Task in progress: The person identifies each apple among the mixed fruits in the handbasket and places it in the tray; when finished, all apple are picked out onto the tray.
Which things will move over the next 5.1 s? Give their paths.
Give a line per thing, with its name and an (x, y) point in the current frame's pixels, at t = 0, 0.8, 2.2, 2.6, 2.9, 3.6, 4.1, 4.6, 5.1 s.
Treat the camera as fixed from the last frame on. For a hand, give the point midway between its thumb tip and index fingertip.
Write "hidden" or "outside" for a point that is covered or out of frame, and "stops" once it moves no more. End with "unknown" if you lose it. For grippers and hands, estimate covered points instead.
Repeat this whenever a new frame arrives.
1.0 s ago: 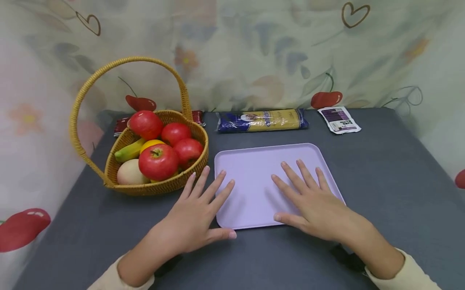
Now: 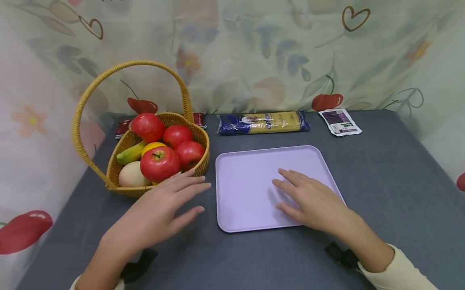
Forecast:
red apple: (160, 164) (160, 164) (160, 164) (160, 164) (159, 164) (160, 164) (161, 162) (167, 157) (187, 143)
left hand: (208, 200) (94, 160) (112, 169) stops
right hand: (274, 192) (263, 187) (194, 164) (168, 163) (163, 163) (163, 161) (165, 160) (171, 154) (191, 141)

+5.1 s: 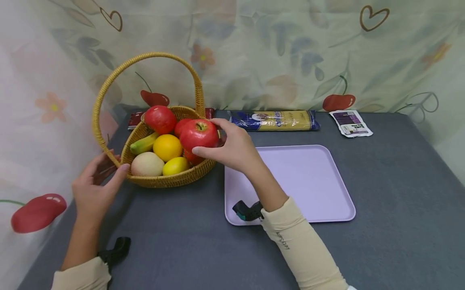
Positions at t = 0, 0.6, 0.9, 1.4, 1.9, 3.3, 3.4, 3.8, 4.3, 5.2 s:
red apple: (199, 137) (232, 135) (239, 144) (241, 154) stops
red apple: (196, 154) (196, 154) (196, 154) (196, 154) (196, 154) (195, 150) (194, 150) (190, 149) (189, 152) (195, 141)
right hand: (204, 135) (234, 136) (242, 143) (244, 153) (245, 151) (197, 148) (196, 148) (186, 139) (186, 152) (193, 139)

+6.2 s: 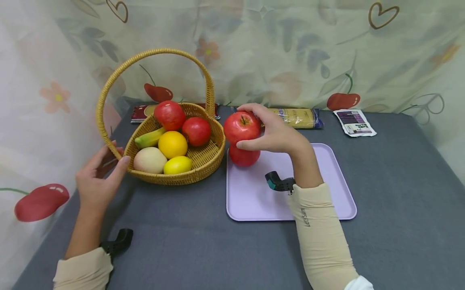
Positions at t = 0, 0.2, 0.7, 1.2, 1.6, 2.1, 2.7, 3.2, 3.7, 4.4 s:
red apple: (242, 129) (256, 128) (277, 142) (277, 150) stops
right hand: (237, 127) (251, 128) (273, 140) (271, 146) (255, 134) (198, 137) (193, 131) (194, 132) (197, 130) (202, 133)

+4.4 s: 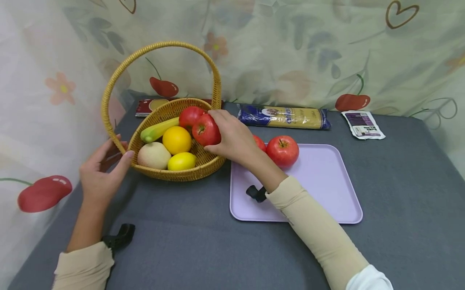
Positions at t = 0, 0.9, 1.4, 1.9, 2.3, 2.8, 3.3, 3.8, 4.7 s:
red apple: (208, 130) (209, 138) (225, 140) (252, 137) (277, 132) (311, 126) (320, 141) (315, 149) (314, 150)
right hand: (207, 131) (212, 134) (228, 136) (255, 133) (279, 128) (310, 122) (317, 136) (314, 145) (307, 141)

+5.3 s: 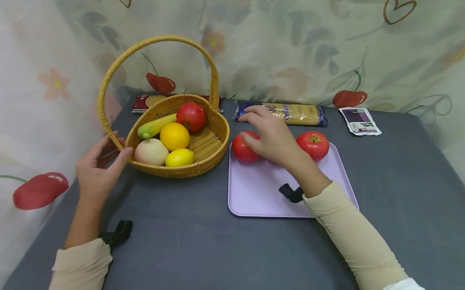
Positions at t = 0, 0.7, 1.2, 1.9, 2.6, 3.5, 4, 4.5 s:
right hand: (240, 130) (191, 121) (188, 121) (190, 120) (190, 113) (187, 113) (190, 112) (198, 113)

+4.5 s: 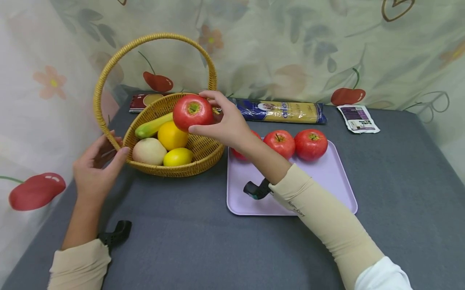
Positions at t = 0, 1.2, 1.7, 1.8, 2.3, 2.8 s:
red apple: (193, 114) (235, 150) (245, 166) (246, 168) (245, 172) (244, 173)
right hand: (196, 112) (238, 146) (247, 162) (248, 164) (248, 168) (249, 170)

